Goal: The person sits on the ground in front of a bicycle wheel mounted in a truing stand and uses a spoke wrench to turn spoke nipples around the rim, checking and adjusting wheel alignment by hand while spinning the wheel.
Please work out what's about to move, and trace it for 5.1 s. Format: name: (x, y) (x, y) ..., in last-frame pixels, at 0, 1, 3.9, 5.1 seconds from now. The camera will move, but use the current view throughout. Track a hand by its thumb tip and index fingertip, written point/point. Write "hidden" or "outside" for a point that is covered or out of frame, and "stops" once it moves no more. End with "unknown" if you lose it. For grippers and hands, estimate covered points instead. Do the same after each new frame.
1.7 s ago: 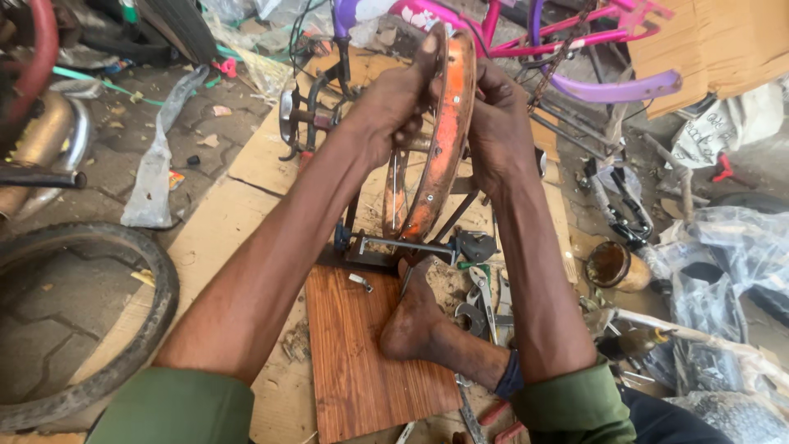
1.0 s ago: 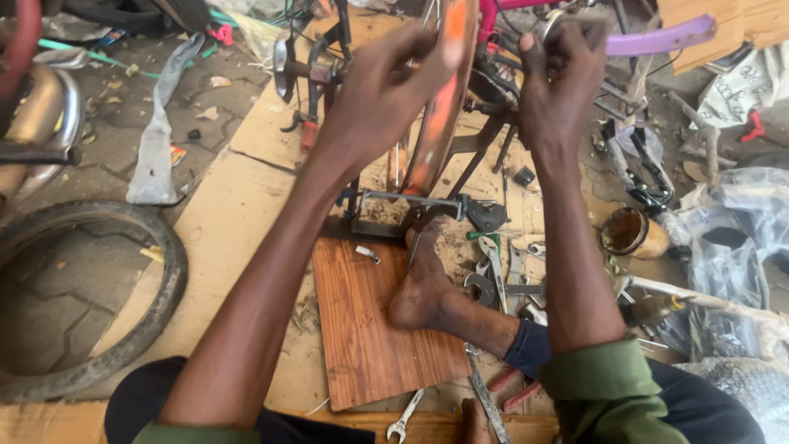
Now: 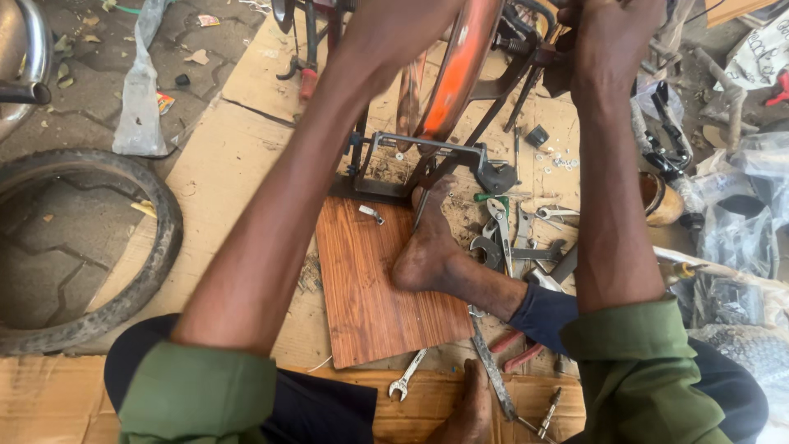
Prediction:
left hand: outside/(436, 39) outside/(439, 30) outside unknown
right hand: outside outside (592, 23)/(589, 20) (558, 8)/(563, 7)

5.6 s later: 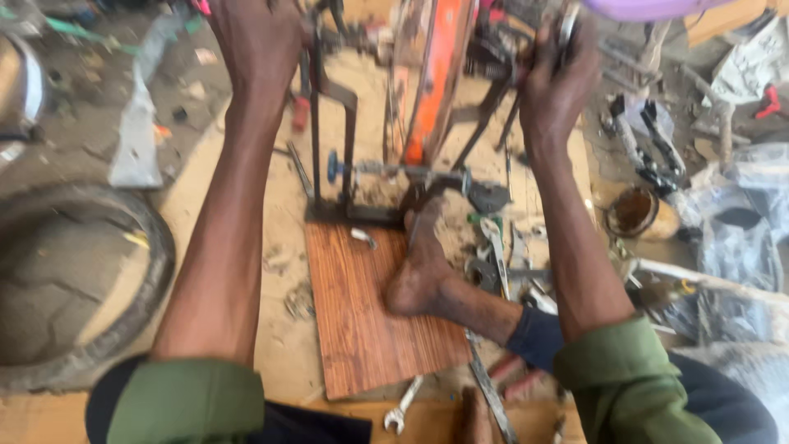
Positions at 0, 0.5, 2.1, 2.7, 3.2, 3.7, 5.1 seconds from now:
orange bicycle wheel: (429, 55) (432, 63) (435, 79) (433, 81) (431, 82) hidden (430, 87)
round silver spoke wrench: (568, 25) (576, 27) (522, 160) (501, 174) stops
left hand: outside/(279, 4) (442, 30)/(427, 48) (465, 49)/(445, 31) unknown
right hand: (547, 27)/(546, 35) (553, 29)/(555, 38) (482, 205)/(507, 171) (475, 192)/(484, 180) stops

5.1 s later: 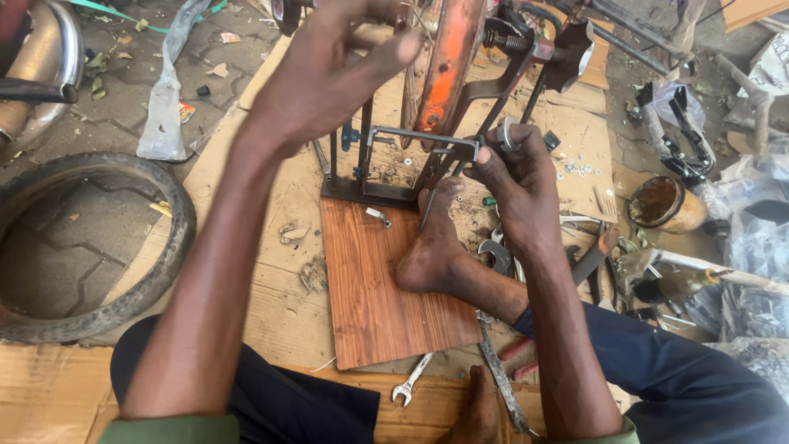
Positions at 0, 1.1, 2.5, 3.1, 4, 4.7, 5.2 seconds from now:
orange bicycle wheel: (441, 39) hidden outside outside outside outside outside
round silver spoke wrench: (508, 134) (506, 134) (516, 131) (531, 5) hidden hidden hidden
right hand: (481, 154)/(492, 145) (480, 154)/(491, 144) (500, 138)/(497, 133) (505, 35)/outside outside outside outside

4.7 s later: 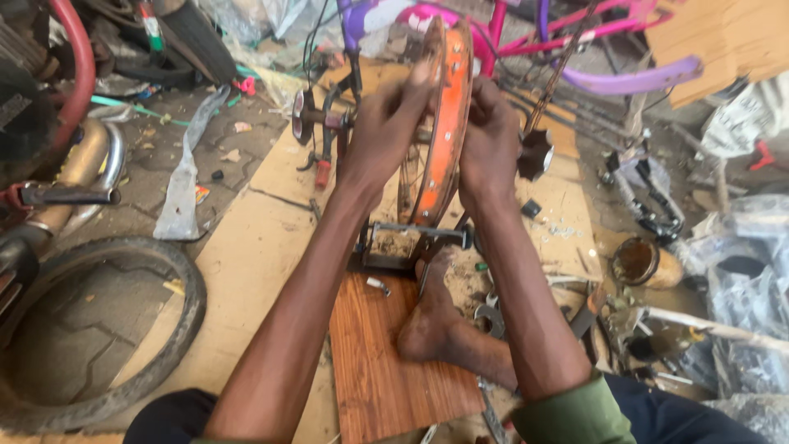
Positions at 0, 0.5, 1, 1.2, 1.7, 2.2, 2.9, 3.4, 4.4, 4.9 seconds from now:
orange bicycle wheel: (440, 130) (436, 123) (434, 121) (433, 117) (432, 115) (437, 109) (434, 107) (423, 107) (427, 111) (431, 104)
left hand: (426, 77)/(439, 95) (420, 82)/(443, 111) (427, 67)/(447, 87) (396, 76)/(415, 89) (427, 158)/(427, 151) (440, 86)/(435, 70) (440, 91)/(428, 56) (429, 105)/(419, 69) (428, 51)/(432, 54) (434, 52)/(437, 57)
right hand: (434, 104)/(439, 88) (433, 104)/(444, 97) (430, 105)/(428, 68) (426, 117)/(426, 72) (436, 101)/(431, 70) (469, 83)/(461, 68) (454, 95)/(456, 68) (450, 78)/(438, 65) (447, 114)/(447, 87) (459, 131)/(473, 115)

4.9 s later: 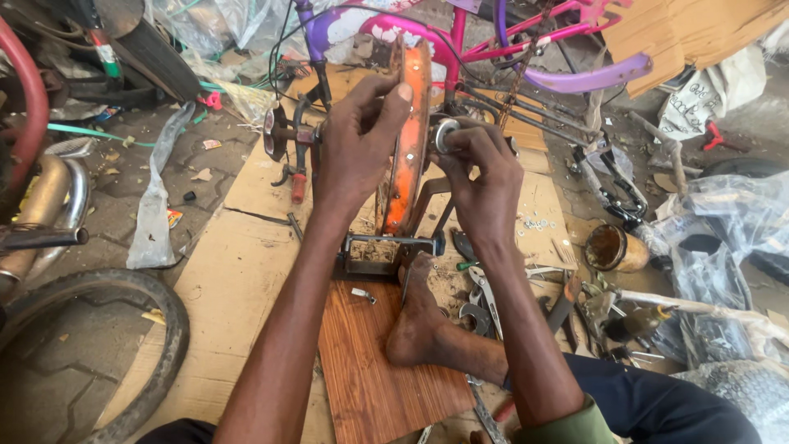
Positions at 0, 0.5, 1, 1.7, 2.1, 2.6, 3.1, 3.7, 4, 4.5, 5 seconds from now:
round silver spoke wrench: (446, 136) hidden hidden hidden hidden hidden hidden (490, 95) (475, 96) (466, 104) (463, 105)
left hand: (405, 92)/(408, 93) (403, 93)/(394, 80) (400, 94)/(393, 93) (382, 84)/(407, 119) (388, 80)/(412, 124) (364, 89)/(392, 115) (382, 71)/(393, 84) (421, 79)/(419, 77) (337, 126)/(376, 183) (334, 96)/(360, 126) (327, 139)/(363, 201)
right hand: (435, 158)/(447, 143) (414, 136)/(414, 103) (414, 123)/(405, 103) (414, 132)/(414, 119) (401, 127)/(401, 86) (395, 112)/(400, 99) (398, 115)/(402, 107) (476, 96)/(483, 94) (466, 98)/(471, 88) (457, 99)/(461, 90) (455, 102)/(460, 100)

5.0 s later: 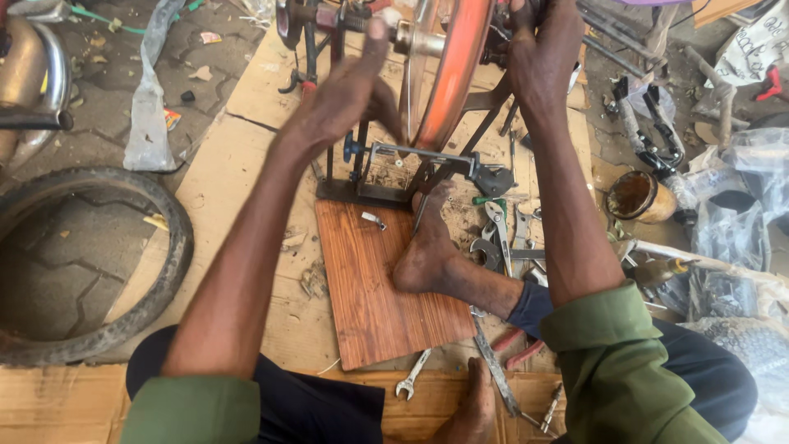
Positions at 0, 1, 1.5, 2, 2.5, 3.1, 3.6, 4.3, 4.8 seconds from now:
orange bicycle wheel: (444, 49) (441, 47) (442, 48) (440, 47) (446, 30) (457, 38) (447, 47) stops
round silver spoke wrench: (528, 0) (521, 3) (517, 2) (512, 2) (510, 7) (513, 13) (509, 14) (558, 66) (529, 121)
left hand: (364, 21)/(395, 112) (366, 33)/(394, 102) outside (338, 43)/(372, 112) outside (448, 111)/(422, 129) outside/(407, 5) (449, 120)/(442, 128) (451, 125)/(451, 120)
right hand: outside outside (509, 3)/outside (504, 7)/(516, 4) (496, 9)/(516, 12) (496, 11)/(517, 23) (497, 14)/(509, 21) (565, 64)/(573, 34) (503, 142)/(530, 95)

